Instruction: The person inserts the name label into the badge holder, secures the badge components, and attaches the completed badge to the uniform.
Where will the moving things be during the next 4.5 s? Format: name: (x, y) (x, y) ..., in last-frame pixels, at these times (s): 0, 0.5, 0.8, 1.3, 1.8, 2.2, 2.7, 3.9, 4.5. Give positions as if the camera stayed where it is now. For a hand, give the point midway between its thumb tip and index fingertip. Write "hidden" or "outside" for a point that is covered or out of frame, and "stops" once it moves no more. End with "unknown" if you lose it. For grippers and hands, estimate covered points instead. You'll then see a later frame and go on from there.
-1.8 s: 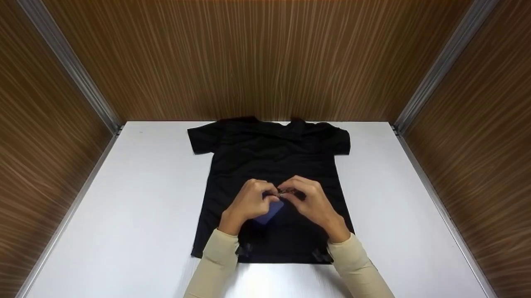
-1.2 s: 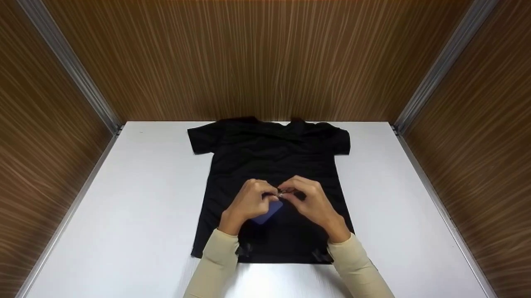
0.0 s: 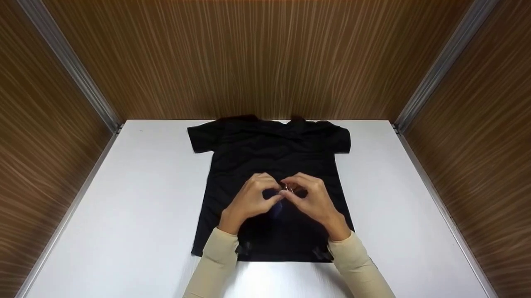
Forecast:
left hand: (287, 192) (289, 190) (292, 187) (291, 179) (293, 184) (292, 183) (292, 183) stops
right hand: (287, 186) (291, 181) (294, 181) (293, 182) (294, 184) (294, 184) (294, 186) (295, 181) (297, 179)

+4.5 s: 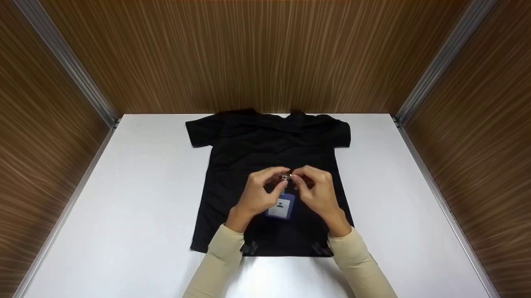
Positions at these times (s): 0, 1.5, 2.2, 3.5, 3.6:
left hand: (293, 175) (291, 175) (291, 173) (287, 167) (286, 163)

